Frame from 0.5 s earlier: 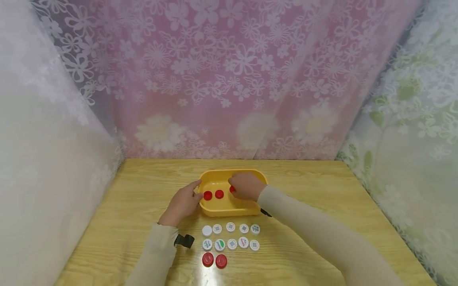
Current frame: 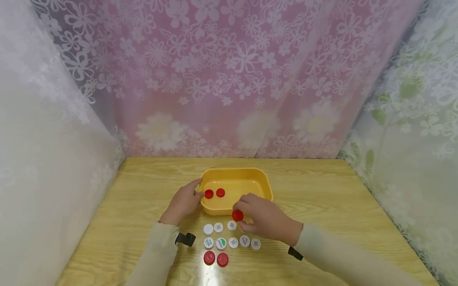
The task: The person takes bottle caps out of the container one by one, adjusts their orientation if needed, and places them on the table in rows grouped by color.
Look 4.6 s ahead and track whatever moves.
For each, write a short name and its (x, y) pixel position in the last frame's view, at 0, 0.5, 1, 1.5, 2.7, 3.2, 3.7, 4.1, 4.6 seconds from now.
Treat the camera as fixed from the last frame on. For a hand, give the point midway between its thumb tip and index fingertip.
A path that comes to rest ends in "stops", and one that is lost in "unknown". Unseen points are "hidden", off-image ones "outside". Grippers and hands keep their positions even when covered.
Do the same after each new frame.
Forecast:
red bottle cap: (238, 215) (240, 262) (237, 262) stops
right hand: (241, 219) (242, 263) (240, 263) (242, 260) (228, 191) (223, 195) (223, 196) stops

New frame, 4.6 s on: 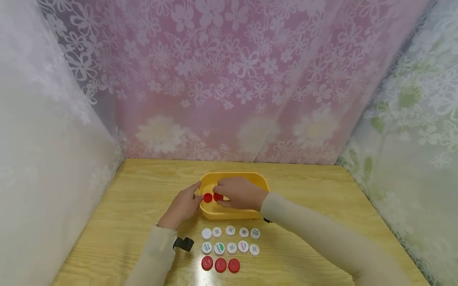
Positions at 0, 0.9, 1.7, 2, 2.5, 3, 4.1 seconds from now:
red bottle cap: (218, 196) (249, 268) stops
right hand: (224, 202) (251, 269) (254, 252) (253, 221) (227, 188) (215, 196) unknown

